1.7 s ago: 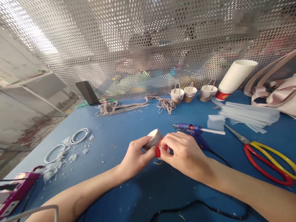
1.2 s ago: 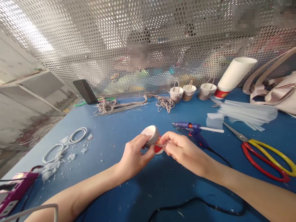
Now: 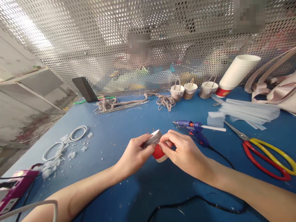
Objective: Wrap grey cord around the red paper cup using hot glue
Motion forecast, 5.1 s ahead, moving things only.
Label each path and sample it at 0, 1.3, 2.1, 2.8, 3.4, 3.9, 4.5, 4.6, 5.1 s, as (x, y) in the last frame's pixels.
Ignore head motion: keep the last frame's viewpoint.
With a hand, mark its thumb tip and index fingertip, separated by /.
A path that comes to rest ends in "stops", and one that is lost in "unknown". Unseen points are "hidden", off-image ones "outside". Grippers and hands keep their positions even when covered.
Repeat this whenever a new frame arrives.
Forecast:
red paper cup: (157, 148) (156, 142) (157, 140) (157, 128) (156, 114) (156, 118) stops
grey cord: (154, 139) (154, 140) (155, 138) (156, 125) (154, 112) (154, 115) stops
left hand: (153, 146)/(158, 148) (153, 146)/(150, 152) (155, 144)/(150, 152) (156, 134)/(158, 135) (155, 121)/(159, 119) (155, 124)/(158, 123) stops
right hand: (163, 142)/(165, 149) (162, 144)/(164, 149) (163, 141)/(164, 144) (162, 129)/(162, 133) (160, 115)/(159, 118) (160, 118)/(160, 120) stops

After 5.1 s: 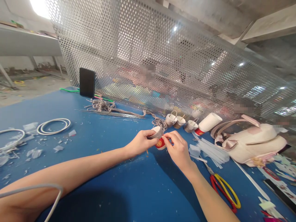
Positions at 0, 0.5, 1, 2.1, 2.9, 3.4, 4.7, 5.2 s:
red paper cup: (159, 138) (159, 135) (158, 135) (159, 139) (161, 150) (161, 152) (151, 139) (152, 138)
grey cord: (158, 134) (159, 134) (158, 134) (158, 135) (159, 142) (160, 143) (152, 142) (152, 139)
left hand: (157, 141)/(159, 144) (158, 141)/(158, 144) (158, 141)/(159, 143) (157, 142)/(157, 144) (154, 148)/(154, 148) (155, 150)/(156, 149) (147, 146)/(153, 143) (149, 143)/(149, 145)
right hand: (165, 137)/(163, 139) (165, 137)/(163, 139) (164, 137)/(162, 139) (167, 142)/(162, 140) (163, 145)/(162, 137) (168, 144)/(164, 139) (177, 156)/(175, 157) (176, 161)/(176, 161)

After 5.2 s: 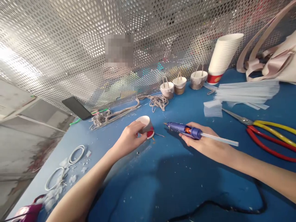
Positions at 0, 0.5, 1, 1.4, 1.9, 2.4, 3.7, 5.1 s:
red paper cup: (146, 127) (160, 133) (163, 136) (156, 129) (156, 128) (156, 130) (156, 132) (157, 136)
blue hot glue gun: (186, 130) (185, 136) (185, 144) (188, 150) (183, 147) (183, 147) (184, 150) (189, 141)
grey cord: (148, 128) (157, 130) (159, 135) (151, 128) (152, 128) (153, 129) stops
left hand: (145, 133)/(146, 135) (158, 139)/(158, 140) (165, 144)/(165, 145) (157, 138)/(158, 135) (155, 138)/(156, 140) (154, 138)/(156, 140) (152, 140)/(154, 142) (152, 141)/(154, 142)
right hand: (183, 137)/(184, 136) (176, 140)/(177, 135) (174, 148)/(177, 146) (177, 152)/(179, 151) (175, 149)/(185, 157) (175, 150)/(186, 157) (177, 152)/(187, 158) (181, 144)/(189, 153)

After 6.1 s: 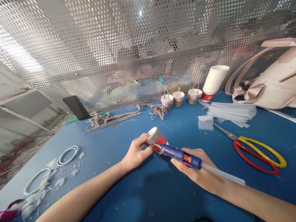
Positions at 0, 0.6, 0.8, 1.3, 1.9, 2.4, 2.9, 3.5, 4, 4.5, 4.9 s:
red paper cup: (157, 139) (156, 138) (155, 138) (157, 141) (155, 140) (157, 145) (159, 147) (161, 147) (161, 148) (160, 147) (160, 146)
blue hot glue gun: (180, 156) (184, 128) (181, 130) stops
grey cord: (154, 137) (152, 135) (152, 134) (154, 138) (156, 141) (155, 143) (157, 143) stops
left hand: (151, 147)/(155, 148) (151, 144)/(153, 144) (151, 144)/(152, 145) (153, 147)/(152, 150) (156, 148)/(154, 153) (156, 150)/(157, 152) (155, 155)/(160, 153) (154, 155)/(163, 150) (155, 153)/(160, 151) (158, 152)/(158, 152) (158, 152)/(159, 158)
right hand: (173, 160)/(185, 168) (178, 131)/(182, 134) (178, 133)/(182, 133) (174, 156)/(172, 157) (164, 150)/(163, 150) (164, 148)/(161, 150) (166, 144)/(165, 150) (169, 141)/(168, 145) (170, 142)/(168, 146) (168, 145)/(166, 150) (167, 147)/(165, 151)

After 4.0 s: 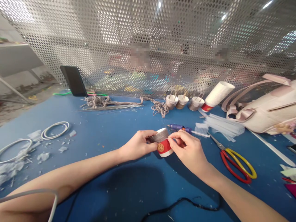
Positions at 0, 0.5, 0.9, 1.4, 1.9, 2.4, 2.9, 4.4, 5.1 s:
red paper cup: (162, 142) (162, 141) (161, 140) (161, 141) (161, 140) (160, 140) (161, 139) (161, 141) (153, 139)
grey cord: (160, 137) (161, 137) (161, 138) (160, 138) (160, 138) (160, 137) (160, 137) (159, 137) (150, 134)
left hand: (156, 145)/(161, 146) (159, 145)/(159, 146) (159, 146)/(159, 151) (160, 146)/(161, 152) (159, 144)/(154, 151) (158, 144)/(152, 150) (158, 143)/(152, 150) (158, 144)/(156, 146) (148, 139)/(147, 142)
right hand: (172, 138)/(170, 142) (170, 141)/(168, 145) (169, 143)/(167, 146) (169, 143)/(167, 147) (169, 143)/(169, 147) (169, 141)/(169, 147) (169, 140)/(169, 146) (168, 137)/(167, 140) (157, 135)/(156, 137)

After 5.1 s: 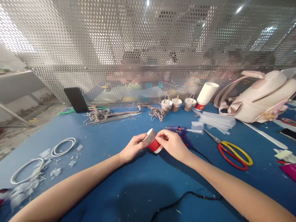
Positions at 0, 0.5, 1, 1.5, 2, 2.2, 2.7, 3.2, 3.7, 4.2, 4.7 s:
grey cord: (151, 137) (151, 139) (152, 141) (151, 141) (151, 142) (150, 142) (150, 143) (150, 141) (149, 136) (152, 140) (152, 140)
left hand: (149, 142)/(149, 145) (149, 139)/(152, 144) (150, 143)/(153, 148) (152, 149)/(151, 151) (152, 150)/(148, 153) (151, 149)/(148, 152) (150, 149)/(147, 152) (150, 148)/(147, 151) (148, 147)/(151, 145) (152, 149)/(153, 148) (153, 149)/(152, 151)
right hand: (157, 137)/(157, 140) (157, 141)/(157, 144) (158, 144)/(158, 147) (156, 146)/(157, 148) (156, 146)/(157, 150) (155, 146)/(156, 150) (156, 146)/(157, 150) (158, 142)/(158, 146) (168, 152)/(166, 153) (159, 147)/(158, 151) (159, 160)/(157, 161)

